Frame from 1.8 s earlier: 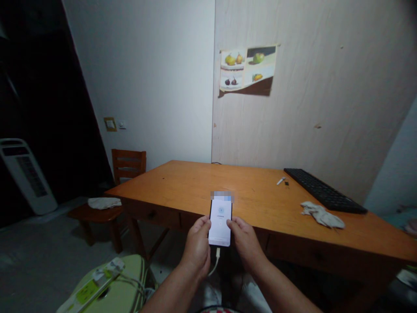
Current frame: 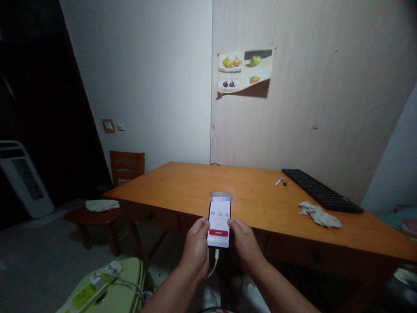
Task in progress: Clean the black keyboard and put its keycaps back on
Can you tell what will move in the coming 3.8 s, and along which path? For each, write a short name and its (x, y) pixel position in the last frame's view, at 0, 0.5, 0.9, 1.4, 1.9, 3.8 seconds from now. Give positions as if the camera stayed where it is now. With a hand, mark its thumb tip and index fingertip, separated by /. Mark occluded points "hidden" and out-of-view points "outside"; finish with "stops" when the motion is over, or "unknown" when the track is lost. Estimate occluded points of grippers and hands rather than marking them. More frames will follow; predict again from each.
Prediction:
smartphone with white cable: (220, 222) (217, 224) (211, 226) (201, 229) (198, 229) (144, 262)
left hand: (214, 220)/(215, 218) (215, 224)/(213, 218) (217, 241)/(207, 221) (208, 250)/(194, 223) (205, 249)/(191, 222) (152, 276)/(135, 269)
right hand: (228, 219)/(221, 223) (226, 220)/(216, 224) (218, 225)/(209, 229) (207, 228)/(198, 234) (205, 228)/(195, 232) (205, 221)/(205, 216)

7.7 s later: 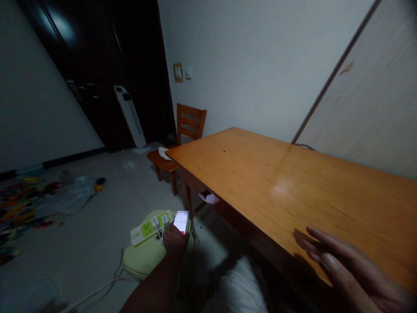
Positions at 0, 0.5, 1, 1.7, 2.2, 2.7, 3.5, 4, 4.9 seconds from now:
left hand: (185, 233)/(173, 228) (184, 235)/(175, 230) (184, 234)/(174, 231) (185, 233)/(175, 229) (185, 238)/(177, 228) (194, 246)/(192, 233) (209, 252)/(210, 245) (230, 230)/(232, 239) (399, 144)/(381, 160)

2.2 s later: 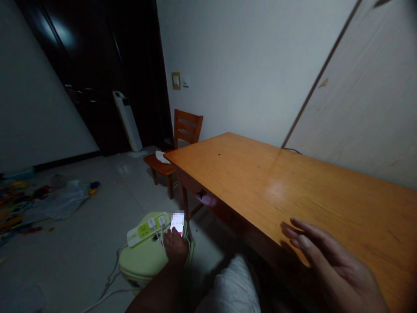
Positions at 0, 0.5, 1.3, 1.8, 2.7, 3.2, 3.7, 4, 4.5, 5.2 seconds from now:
left hand: (182, 239)/(174, 230) (190, 247)/(188, 234) (206, 251)/(206, 245) (225, 227)/(227, 235) (351, 146)/(342, 159) (342, 147)/(331, 160) (336, 160)/(325, 170) (333, 163)/(323, 166) outside/(402, 191) outside
right hand: (301, 243)/(294, 227) (301, 243)/(295, 227) (301, 237)/(291, 224) (333, 242)/(315, 242) (396, 248)/(381, 270) (385, 241)/(364, 258) outside outside outside outside

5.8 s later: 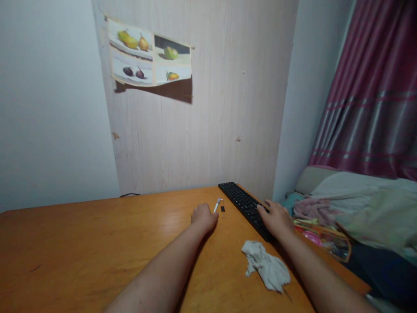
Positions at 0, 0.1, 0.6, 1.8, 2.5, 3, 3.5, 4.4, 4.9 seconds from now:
crumpled white cloth: (267, 265) (267, 265) (267, 265) (245, 250) outside outside outside stops
white cleaning brush: (217, 206) (217, 206) (219, 202) (188, 210) outside outside outside outside outside
black wire keycap puller: (223, 209) (223, 209) hidden (182, 210) outside outside outside outside outside
left hand: (217, 213)/(211, 213) (222, 211)/(213, 211) (221, 211)/(217, 210) (182, 217)/(182, 215) outside outside outside outside outside
right hand: (260, 206)/(265, 203) (260, 206)/(260, 203) (253, 212)/(256, 222) (241, 249)/(242, 253) (2, 287)/(27, 284) outside unknown

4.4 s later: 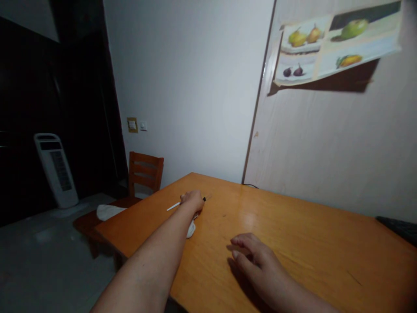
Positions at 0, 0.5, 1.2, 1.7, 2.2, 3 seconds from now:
black keyboard: (401, 229) (401, 229) (401, 229) outside outside (403, 254)
left hand: (202, 204)/(199, 203) (200, 199)/(199, 198) (304, 220)/(303, 221) (404, 265)/(398, 266) (406, 249)/(390, 255) (286, 194)/(306, 198)
right hand: (236, 254)/(231, 247) (253, 256)/(246, 246) outside outside unknown

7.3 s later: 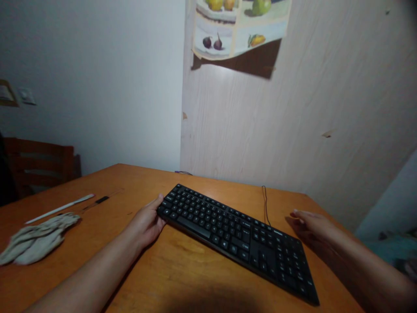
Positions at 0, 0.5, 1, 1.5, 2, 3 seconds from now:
black keyboard: (231, 233) (216, 222) (215, 226) (214, 226) (210, 219) (202, 214)
left hand: (164, 197)/(169, 198) (155, 194)/(157, 196) (158, 195)/(153, 202) (149, 206)/(151, 207) (150, 200)/(151, 203) unknown
right hand: (291, 212)/(293, 219) (279, 226)/(284, 235) (277, 226)/(276, 232) (276, 225)/(274, 229) (282, 218)/(279, 220) (279, 219)/(276, 220)

